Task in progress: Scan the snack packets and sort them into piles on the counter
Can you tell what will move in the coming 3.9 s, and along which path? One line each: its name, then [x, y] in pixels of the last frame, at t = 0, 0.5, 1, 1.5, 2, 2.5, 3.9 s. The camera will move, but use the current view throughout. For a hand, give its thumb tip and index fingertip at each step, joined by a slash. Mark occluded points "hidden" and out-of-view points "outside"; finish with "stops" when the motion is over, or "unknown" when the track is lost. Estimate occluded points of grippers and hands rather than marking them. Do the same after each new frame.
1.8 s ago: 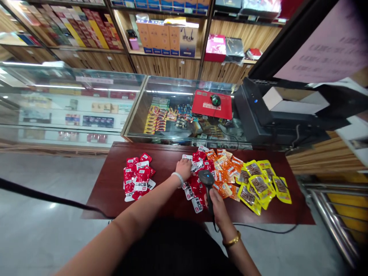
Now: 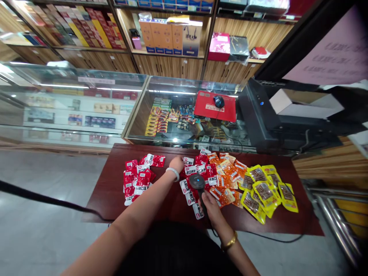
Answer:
black handheld barcode scanner: [197, 184] [179, 182] [170, 187] [197, 188] [199, 191] hidden [203, 194]
red and white snack packet: [188, 163] [168, 164] [156, 163] [162, 167] stops
red and white snack packet: hidden [186, 175] [186, 175] [189, 173] [184, 175] [183, 183] [151, 186]
left hand: [185, 162]/[184, 161] [163, 160]/[161, 160] [148, 163]/[146, 159] [190, 175]/[186, 163] [184, 176]/[180, 169] [185, 187]/[186, 175] [187, 193]/[185, 182]
right hand: [202, 193]/[200, 197] [184, 190]/[182, 193] [176, 195]/[174, 193] [202, 199]/[199, 198] [204, 202]/[200, 200] unknown

